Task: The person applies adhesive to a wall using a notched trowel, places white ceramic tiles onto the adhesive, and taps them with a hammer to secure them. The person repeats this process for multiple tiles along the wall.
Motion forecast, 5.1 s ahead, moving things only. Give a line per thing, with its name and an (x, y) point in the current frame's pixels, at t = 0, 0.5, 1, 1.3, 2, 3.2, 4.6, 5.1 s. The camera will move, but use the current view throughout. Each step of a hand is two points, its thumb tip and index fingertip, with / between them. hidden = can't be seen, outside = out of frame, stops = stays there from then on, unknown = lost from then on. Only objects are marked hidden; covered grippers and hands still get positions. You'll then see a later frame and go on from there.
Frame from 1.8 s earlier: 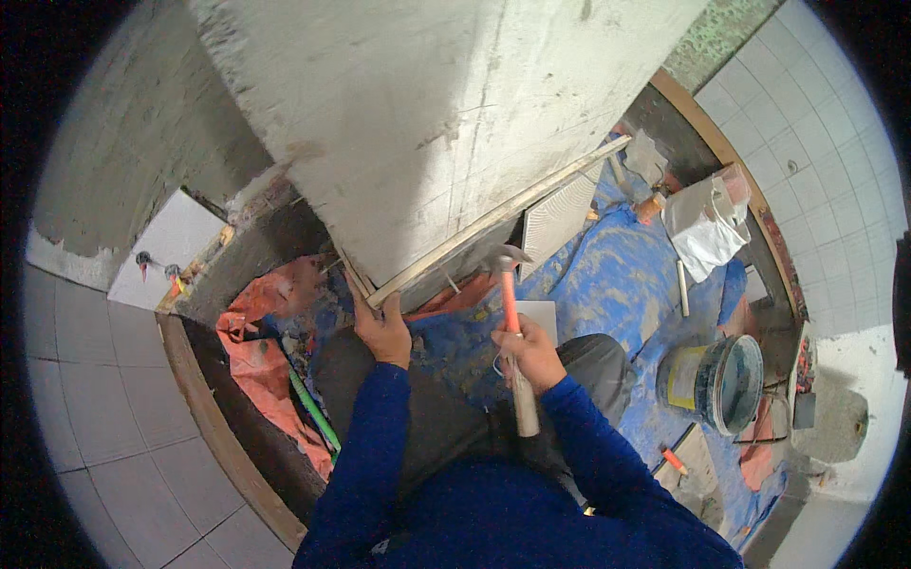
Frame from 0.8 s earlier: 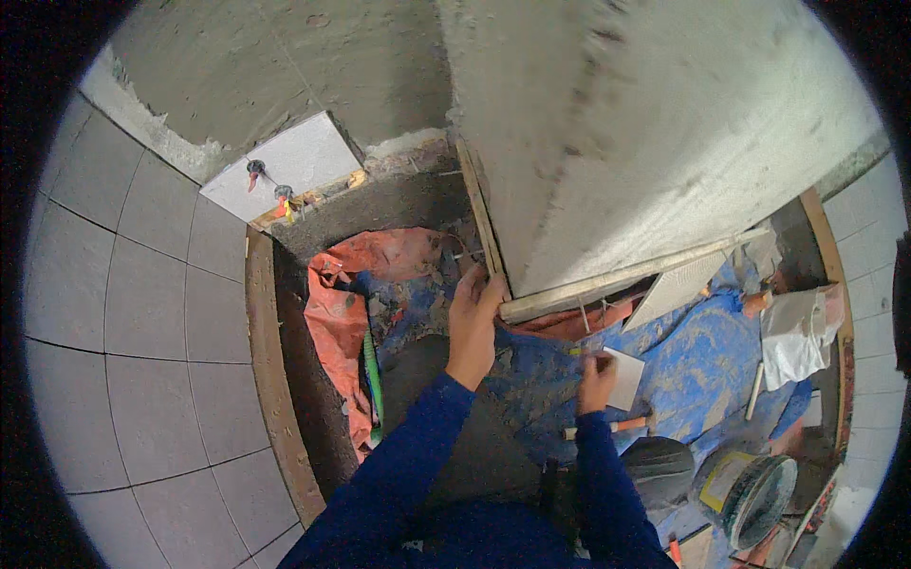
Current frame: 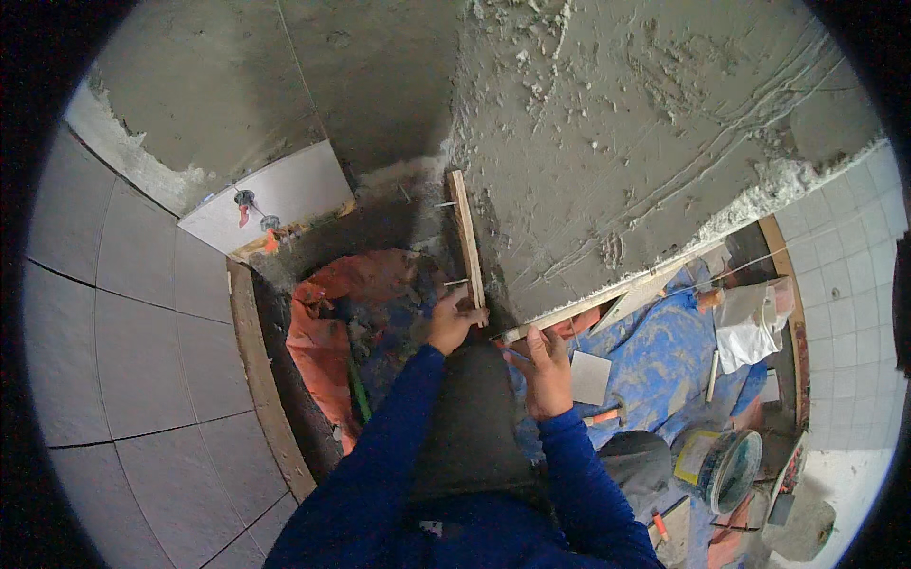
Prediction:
small square white ceramic tile: (588, 378) (588, 378) (581, 373) (605, 366) (716, 239) (701, 230) (720, 256) (667, 325)
long pale wooden strip: (622, 287) (617, 289) (608, 260) (607, 248) (602, 245) (590, 234) (680, 286) (680, 286)
left hand: (484, 313)/(479, 291) (514, 341)/(498, 325) (475, 326)/(462, 311) (456, 315)/(447, 285) (456, 318)/(456, 290) (463, 321)/(457, 296) (694, 242)/(713, 234) (645, 334)/(635, 317)
right hand: (536, 327)/(530, 323) (588, 394)/(603, 401) (562, 379)/(595, 374) (586, 359)/(608, 363) (676, 244)/(737, 246) (662, 241)/(725, 228) (563, 389)/(583, 388) (572, 421)/(587, 424)

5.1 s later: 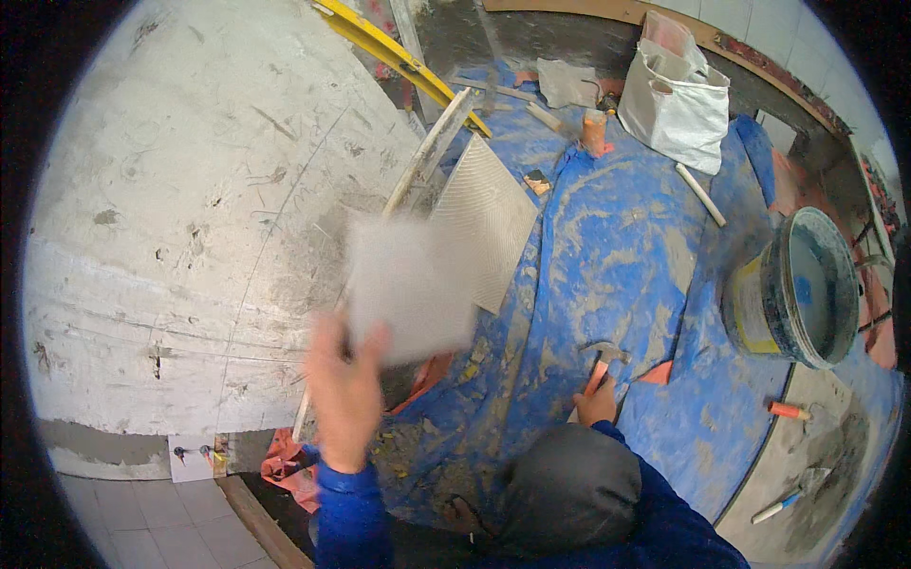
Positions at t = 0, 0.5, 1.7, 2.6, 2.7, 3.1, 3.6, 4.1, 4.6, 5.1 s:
claw hammer with orange and white handle: (588, 394) (557, 309) (412, 164) (432, 273) (452, 270) (458, 271) (498, 279) (578, 284) (491, 273) (586, 282)
small square white ceramic tile: (411, 289) (510, 414) stops
long pale wooden strip: (382, 225) (382, 225) (363, 268) (381, 230) (382, 229) (382, 227) (379, 226) stops
left hand: (385, 334)/(365, 326) (442, 342)/(435, 330) (385, 278)/(372, 266) (381, 277)/(388, 233) stops
right hand: (579, 395)/(602, 382) (562, 321)/(554, 291) (404, 157)/(421, 154) (417, 279)/(431, 277) (431, 273)/(447, 272) (438, 263)/(451, 265) (470, 279)/(455, 289) (537, 265)/(513, 276) (460, 266)/(460, 275) (553, 272)/(521, 276)

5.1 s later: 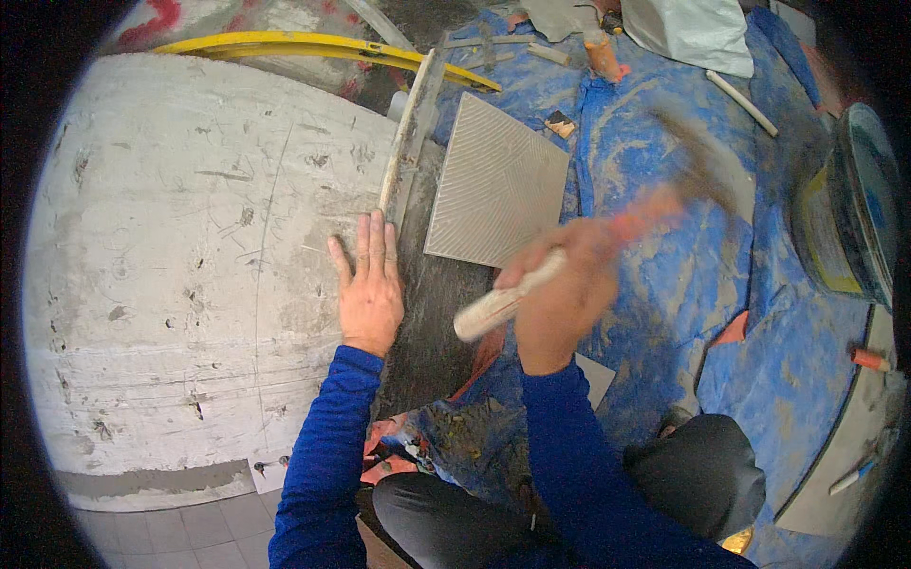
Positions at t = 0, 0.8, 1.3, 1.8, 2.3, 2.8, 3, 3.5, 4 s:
claw hammer with orange and white handle: (595, 245) (441, 242) (506, 260) (516, 276) (619, 297) (659, 315) stops
small square white ceramic tile: (587, 384) (587, 384) (587, 384) (587, 384) (587, 384) (570, 379) (573, 380) (575, 379) (522, 345)
long pale wooden strip: (380, 225) (382, 221) (385, 224) (386, 222) (408, 289) (408, 289) (408, 289) (388, 301) (385, 291)
left hand: (390, 271)/(386, 224) (392, 272)/(385, 226) (391, 273)/(387, 225) (393, 270)/(388, 224) (421, 302)/(411, 252) (448, 402)/(454, 394) (401, 422)/(398, 415) (377, 417)/(377, 420) (369, 420)/(371, 425)
right hand: (566, 233)/(531, 245) (445, 218)/(437, 237) (478, 247)/(469, 258) (522, 239)/(495, 263) (613, 267)/(619, 273) (563, 388)/(598, 339) (567, 403)/(571, 338) (570, 395)/(564, 336) (515, 357)/(546, 288)

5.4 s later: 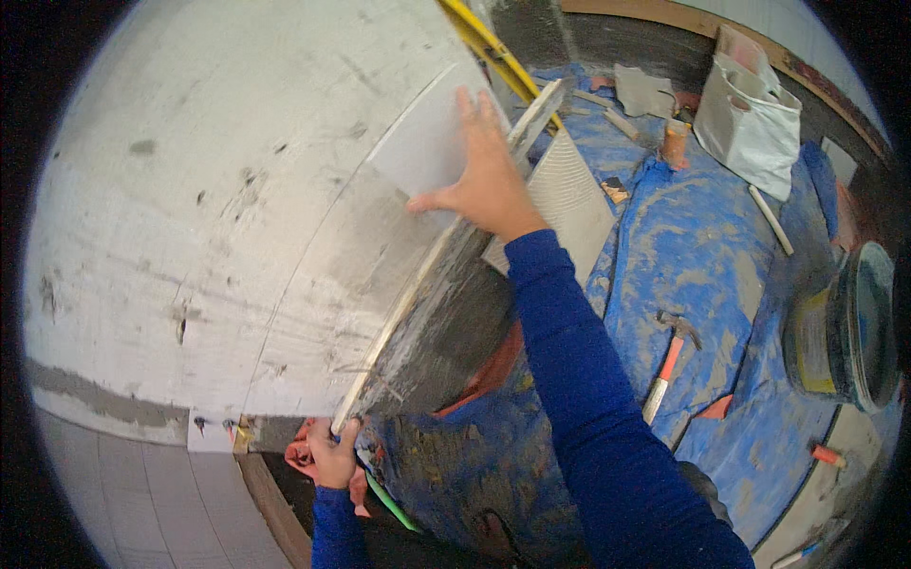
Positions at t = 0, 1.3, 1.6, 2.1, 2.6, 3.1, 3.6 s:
small square white ceramic tile: (434, 142) (326, 339) (320, 342) (313, 357) (309, 366) (310, 368) (303, 354)
long pale wooden strip: (438, 250) (443, 272) (450, 262) (431, 275) (430, 273) (427, 275) (439, 264)
left hand: (354, 422)/(344, 429) (371, 413)/(361, 415) (369, 409)/(355, 413) (363, 410)/(353, 415) stops
right hand: (411, 206)/(469, 89) (348, 345)/(358, 249) (345, 347)/(357, 248) (333, 354)/(334, 268) (335, 345)/(331, 269) (333, 344)/(328, 262) (339, 354)/(341, 266)

